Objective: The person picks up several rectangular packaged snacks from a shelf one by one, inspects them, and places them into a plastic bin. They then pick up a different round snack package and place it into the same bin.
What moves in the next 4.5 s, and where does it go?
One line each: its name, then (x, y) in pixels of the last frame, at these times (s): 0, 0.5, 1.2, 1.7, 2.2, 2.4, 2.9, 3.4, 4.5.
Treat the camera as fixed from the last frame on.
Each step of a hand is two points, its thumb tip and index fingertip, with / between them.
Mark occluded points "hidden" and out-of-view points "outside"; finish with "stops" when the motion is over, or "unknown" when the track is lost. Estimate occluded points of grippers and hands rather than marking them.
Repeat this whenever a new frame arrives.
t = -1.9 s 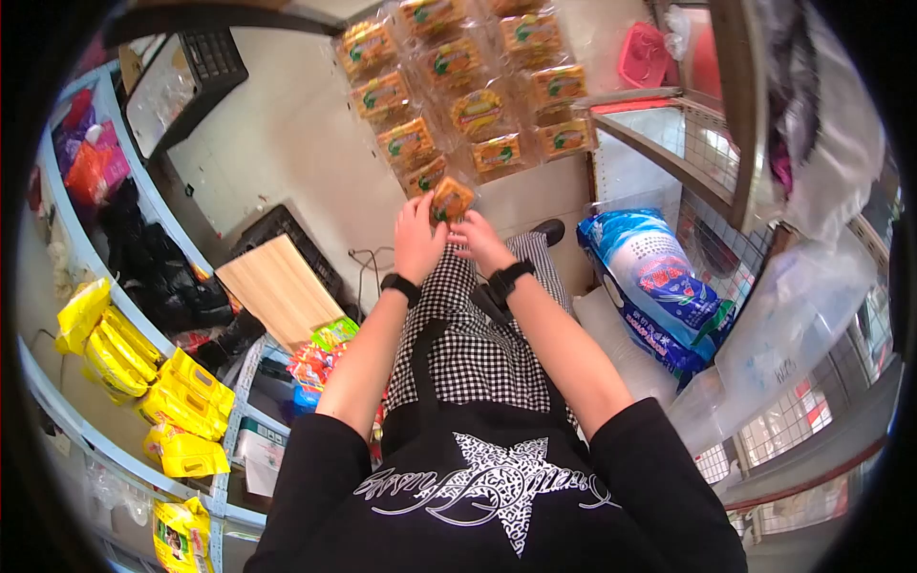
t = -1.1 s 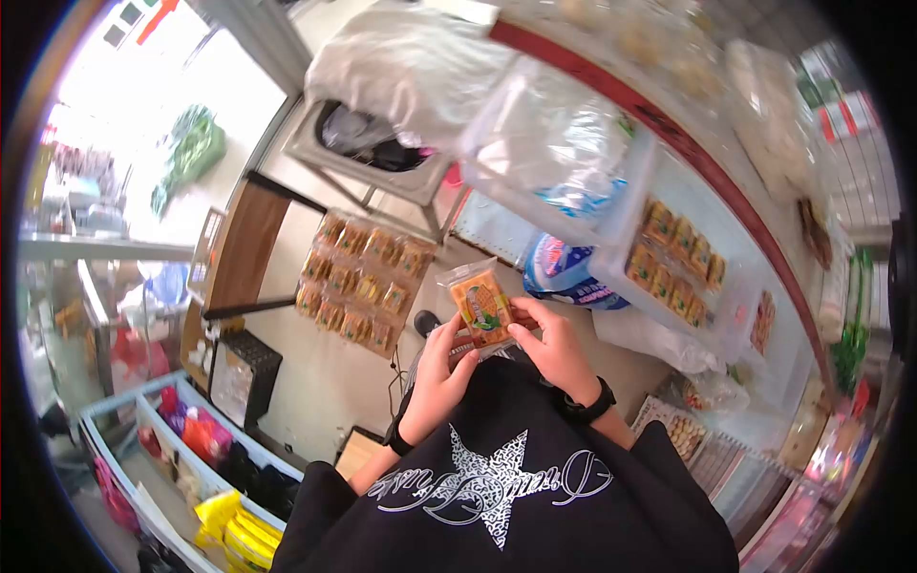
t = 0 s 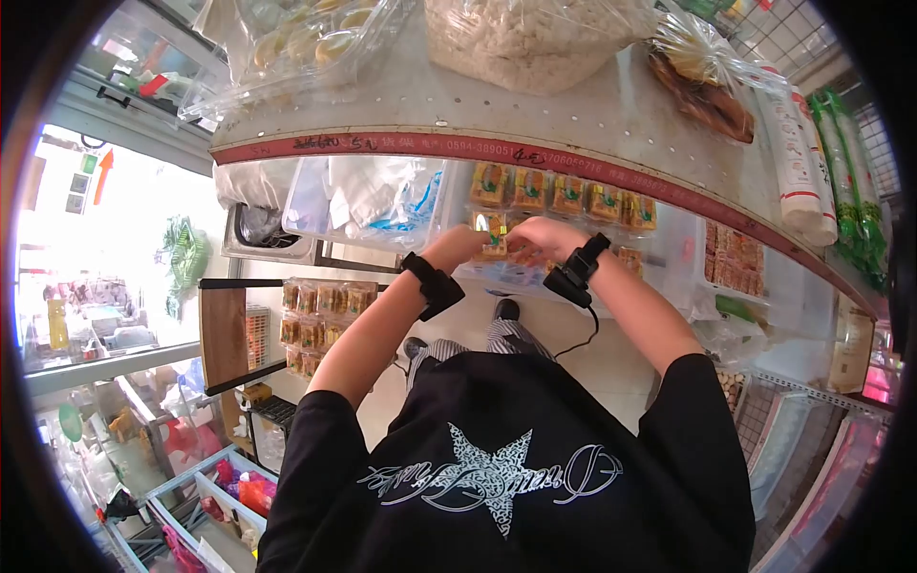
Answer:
left hand: (474, 260)/(484, 246) (489, 251)/(485, 255) (503, 253)/(495, 235) (512, 303)/(506, 276) (397, 311)/(403, 283) (323, 340)/(327, 317) (271, 422)/(273, 410) (320, 404)/(326, 402) (340, 401)/(332, 398)
right hand: (503, 238)/(502, 246) (495, 241)/(494, 248) (602, 195)/(601, 189) (590, 218)/(587, 211) (493, 297)/(474, 277) (398, 331)/(384, 315) (275, 392)/(275, 389) (318, 380)/(327, 385) (340, 388)/(345, 386)

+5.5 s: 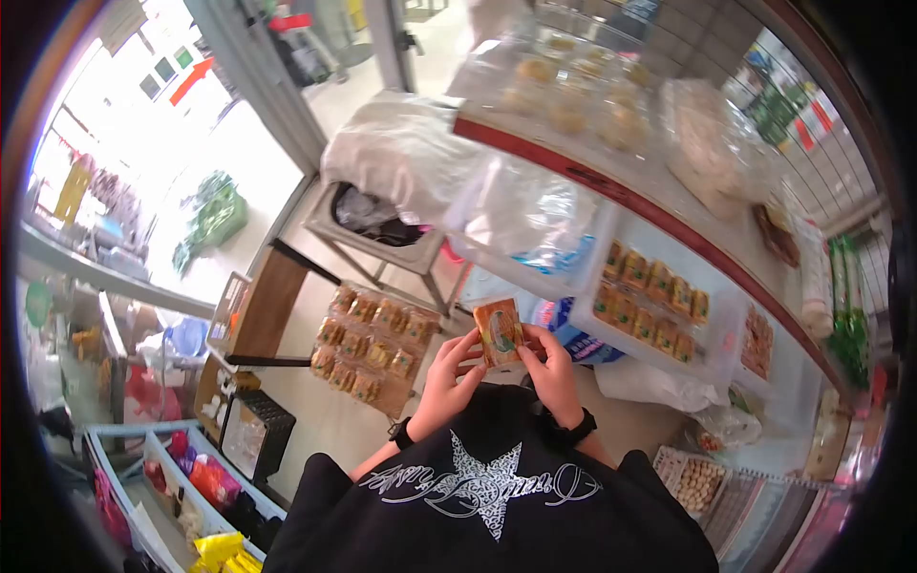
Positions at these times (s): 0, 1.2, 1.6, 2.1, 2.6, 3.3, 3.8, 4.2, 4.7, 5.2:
rectangular orange snack packet: (500, 332) (635, 313) stops
rectangular orange snack packet: (367, 387) (367, 387) (367, 387) (367, 387) (367, 387) (367, 387) (367, 387) (360, 384) (361, 378) (380, 315)
left hand: (479, 366)/(475, 330) (642, 302)/(637, 305) (621, 319)/(641, 311) (666, 307)/(667, 296) (534, 371)/(535, 353) (358, 403)/(353, 398) (340, 391)/(340, 390) (359, 395)/(350, 389) (361, 393)/(357, 392) (373, 335)/(372, 325)
right hand: (520, 349)/(520, 328) (643, 315)/(638, 324) (633, 321)/(631, 331) (678, 317)/(665, 310) (619, 354)/(595, 346) (385, 387)/(381, 388) (364, 388)/(368, 393) (369, 392)/(371, 395) (371, 380)/(377, 380) (401, 328)/(400, 319)

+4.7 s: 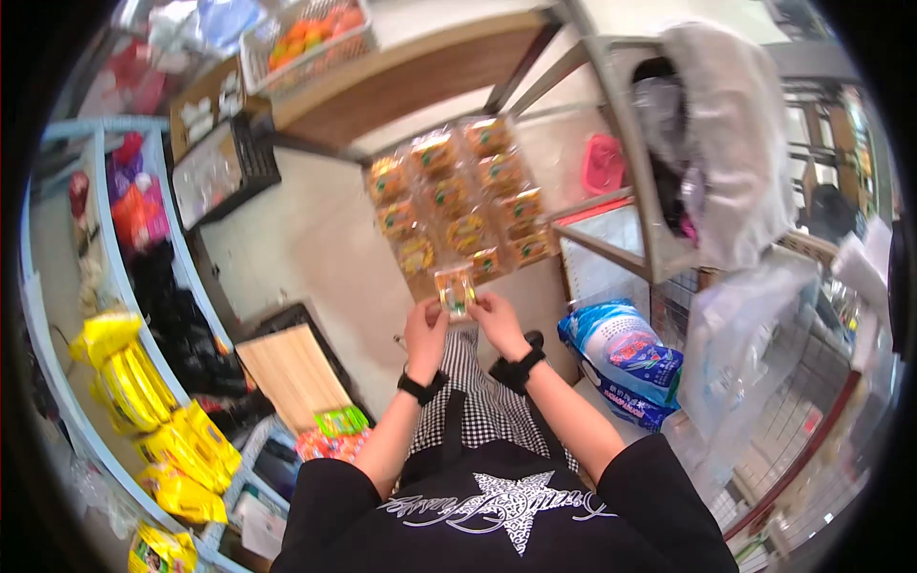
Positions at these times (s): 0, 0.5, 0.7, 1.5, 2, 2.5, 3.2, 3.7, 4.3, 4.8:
rectangular orange snack packet: (456, 291) (666, 410) (715, 454) (698, 486) (690, 469) (675, 457) stops
left hand: (442, 312)/(434, 300) (647, 434)/(644, 402) (703, 479)/(716, 451) (692, 497)/(692, 485) (696, 476)/(692, 472) (684, 466)/(674, 455) (681, 505)/(697, 499) (495, 432)/(503, 422) (376, 241)/(369, 220) (386, 235)/(384, 213)
right hand: (468, 305)/(469, 303) (668, 444)/(670, 425) (701, 479)/(713, 460) (685, 499)/(695, 495) (682, 478)/(679, 475) (668, 469)/(665, 465) (697, 505)/(704, 496) (579, 450)/(574, 443) (423, 243)/(424, 232) (398, 251)/(403, 233)

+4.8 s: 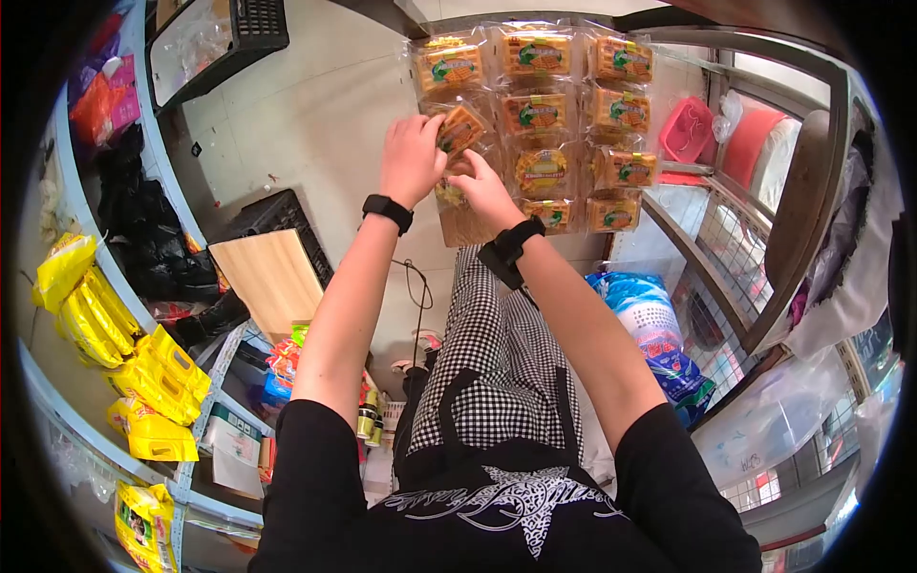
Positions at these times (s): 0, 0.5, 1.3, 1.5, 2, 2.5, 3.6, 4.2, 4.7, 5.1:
rectangular orange snack packet: (458, 130) (542, 270) (672, 537) (663, 534) (650, 496) (648, 482) stops
left hand: (433, 150)/(437, 118) (533, 318)/(528, 273) (644, 554)/(675, 554) (643, 549)/(669, 543) (650, 501)/(649, 496) (652, 491)/(651, 490) (646, 552)/(669, 545) outside (489, 425)/(472, 370) (518, 136)/(514, 109)
right hand: (445, 177)/(455, 148) (544, 321)/(552, 272) (644, 545)/(666, 539) (642, 542)/(657, 536) (650, 512)/(644, 503) (650, 490)/(643, 480) (654, 551)/(662, 545) outside (618, 461)/(625, 422) (566, 166)/(554, 157)

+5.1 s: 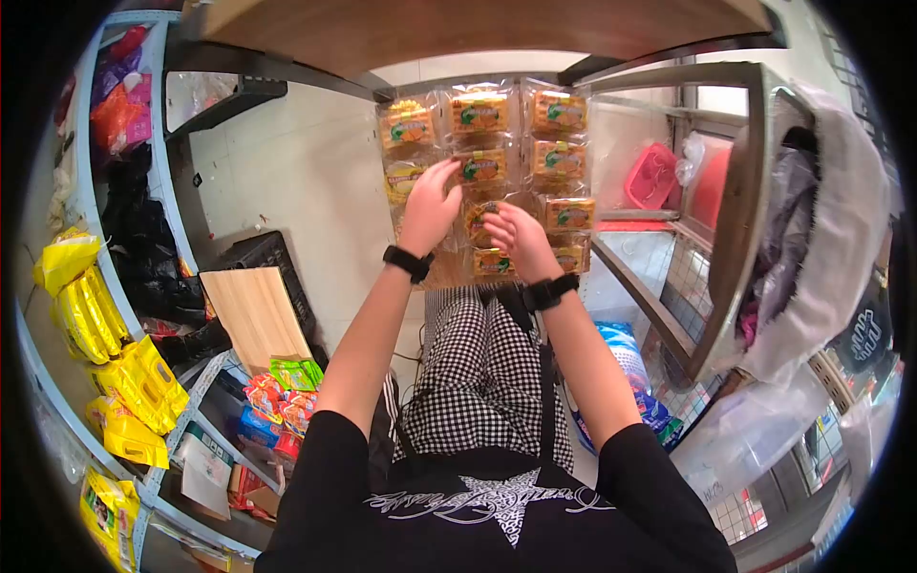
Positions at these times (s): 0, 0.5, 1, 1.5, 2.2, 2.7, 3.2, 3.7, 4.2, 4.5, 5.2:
rectangular orange snack packet: (481, 168) (480, 200) (540, 403) (648, 570) (611, 563) (609, 552) (611, 535) stops
left hand: (455, 188)/(453, 164) (468, 221)/(460, 189) (499, 500)/(509, 459) outside outside outside/(610, 565) (605, 549)/(609, 545) (618, 570)/(621, 557) outside/(612, 572) outside/(561, 566) (394, 391)/(394, 336)
right hand: (501, 213)/(495, 207) (483, 228)/(480, 216) (554, 473)/(574, 427) outside outside (595, 566)/(602, 560) (604, 552)/(600, 548) (603, 571)/(607, 565) outside outside (543, 498)/(530, 458)

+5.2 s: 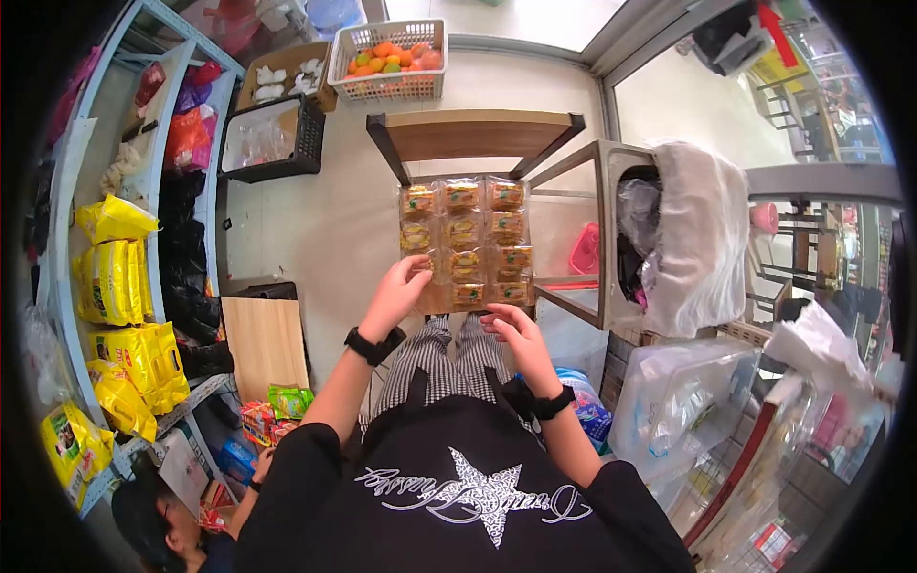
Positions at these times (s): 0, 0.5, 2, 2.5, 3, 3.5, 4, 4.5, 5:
rectangular orange snack packet: (461, 195) (461, 195) (576, 405) (627, 495) (622, 531) (627, 500) (633, 506) (643, 523) hidden
left hand: (424, 273)/(424, 258) (451, 197)/(447, 183) (556, 421)/(555, 398) (614, 509)/(624, 492) (615, 537)/(629, 526) (620, 497)/(623, 490) (622, 511)/(624, 503) (607, 488)/(620, 474) (478, 343)/(476, 323)
right hand: (495, 321)/(486, 306) (465, 217)/(459, 218) (575, 446)/(601, 420) (611, 519)/(633, 507) (605, 542)/(619, 537) (622, 511)/(622, 498) (625, 511)/(618, 501) (626, 516)/(626, 505) (545, 390)/(534, 379)

